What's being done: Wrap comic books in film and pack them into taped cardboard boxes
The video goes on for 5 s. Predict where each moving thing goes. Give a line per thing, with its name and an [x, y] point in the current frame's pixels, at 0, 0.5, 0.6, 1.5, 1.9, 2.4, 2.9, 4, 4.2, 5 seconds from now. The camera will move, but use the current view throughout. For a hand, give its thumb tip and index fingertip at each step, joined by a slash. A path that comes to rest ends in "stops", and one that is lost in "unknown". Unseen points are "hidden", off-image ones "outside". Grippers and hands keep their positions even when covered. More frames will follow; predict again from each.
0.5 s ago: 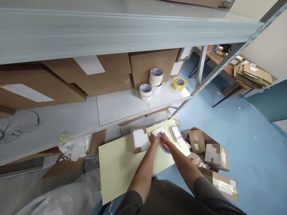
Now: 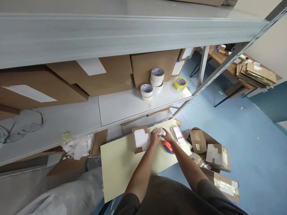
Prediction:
folded strip of white labels: [161, 132] [167, 134] [168, 134] [165, 130] stops
single white label: hidden hidden hidden [157, 149] [149, 156] [153, 163] [152, 164] [156, 189] [142, 187] outside
white label backing paper: hidden hidden hidden hidden hidden hidden hidden hidden [153, 179] [69, 174]
left hand: [160, 135]/[160, 134] [163, 137]/[161, 136] [163, 135]/[161, 135] [159, 153]/[156, 149] [152, 162]/[149, 153] [157, 172]/[152, 159] [155, 170]/[143, 155] [159, 199]/[158, 190] [132, 194]/[135, 187] outside
right hand: [161, 136]/[161, 128] [171, 134]/[171, 134] [174, 134]/[174, 134] [166, 146]/[163, 138] [165, 165]/[161, 164] [169, 172]/[167, 171] [167, 175]/[166, 174] [158, 201]/[159, 193] [157, 190]/[160, 185] [64, 176]/[77, 170]

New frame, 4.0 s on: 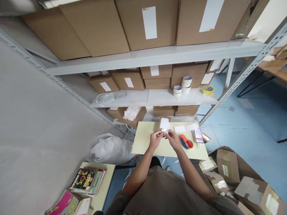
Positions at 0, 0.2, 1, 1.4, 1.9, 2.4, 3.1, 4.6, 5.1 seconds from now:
small cardboard box: [165, 125] [165, 125] [165, 125] [165, 125] [165, 125] [165, 125] [165, 125] [162, 126] [157, 124]
single white label: [165, 130] [158, 127] [116, 125] [118, 123] [147, 119] [162, 124] [163, 126] [156, 123] hidden
white label backing paper: hidden [165, 126] [128, 116] hidden hidden hidden hidden hidden hidden
left hand: [165, 132]/[166, 134] [153, 126]/[154, 129] [112, 126]/[116, 127] [118, 124]/[120, 126] [146, 126]/[145, 125] [156, 126]/[155, 125] [158, 128]/[157, 127] [153, 127]/[153, 122] [149, 125]/[149, 126]
right hand: [164, 133]/[165, 135] [165, 130]/[168, 133] [127, 115]/[130, 116] [128, 118]/[130, 122] [148, 123]/[149, 126] [161, 128]/[162, 128] [163, 131]/[164, 130] [167, 129]/[169, 129] [154, 126]/[156, 125]

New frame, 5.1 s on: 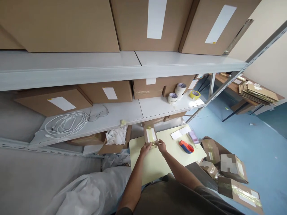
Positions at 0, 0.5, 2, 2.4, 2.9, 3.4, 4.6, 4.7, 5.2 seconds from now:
small cardboard box: [151, 136] [155, 136] [225, 150] stops
orange and blue tape dispenser: [187, 147] [187, 147] [187, 147] [187, 147] [187, 147] [187, 147] [187, 142] [187, 142] [185, 132]
right hand: [156, 143]/[157, 140] [161, 144]/[162, 144] [285, 164]/[282, 162] [255, 151]/[251, 147] [205, 136]/[203, 131] [189, 138]/[188, 132] unknown

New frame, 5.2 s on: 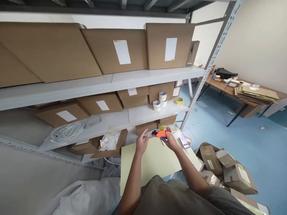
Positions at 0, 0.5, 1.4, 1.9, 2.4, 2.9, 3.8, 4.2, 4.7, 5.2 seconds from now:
orange and blue tape dispenser: [161, 133] [145, 136] [145, 123] [141, 115] stops
folded strip of white labels: [177, 135] [177, 135] [177, 135] [177, 135] [177, 135] [177, 135] [168, 136] [168, 137] [170, 136] [172, 138]
left hand: [149, 134]/[149, 129] [134, 131]/[137, 132] [125, 130]/[113, 123] [124, 136]/[119, 128] [143, 136]/[142, 129] [174, 140]/[172, 133] [172, 138]/[173, 142] [169, 142]/[165, 139] [169, 140]/[168, 137] [166, 139]/[164, 135]
right hand: [161, 138]/[162, 136] [145, 141]/[147, 138] [144, 128]/[145, 124] [143, 117]/[141, 114] [156, 129]/[155, 124] [185, 140]/[184, 135] [184, 135]/[186, 133] [184, 136]/[186, 133] [185, 134]/[186, 131] [180, 135]/[181, 131]

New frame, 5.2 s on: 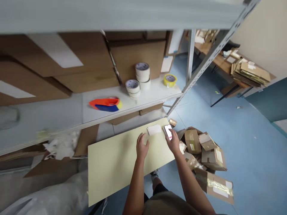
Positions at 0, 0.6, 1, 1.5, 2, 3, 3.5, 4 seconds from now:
left hand: [147, 140]/[146, 133] [75, 177]/[71, 165] outside/[22, 203] outside/[37, 214] outside outside outside outside
right hand: [167, 135]/[168, 129] [105, 159]/[103, 148] [80, 174]/[72, 165] [89, 179]/[85, 167] outside/[69, 210] outside outside outside

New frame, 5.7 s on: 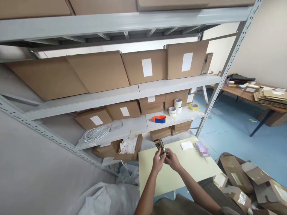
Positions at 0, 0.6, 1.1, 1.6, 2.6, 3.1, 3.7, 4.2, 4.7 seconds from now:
orange and blue tape dispenser: [159, 119] [159, 119] [159, 119] [159, 119] [159, 119] [159, 119] [159, 119] [158, 120] [157, 127]
black 365 comic book: [161, 149] [153, 152] [150, 147] [155, 151] [163, 160] [145, 159] stops
left hand: [164, 155]/[162, 148] [147, 152]/[149, 145] [151, 151]/[152, 144] [150, 154]/[151, 147] unknown

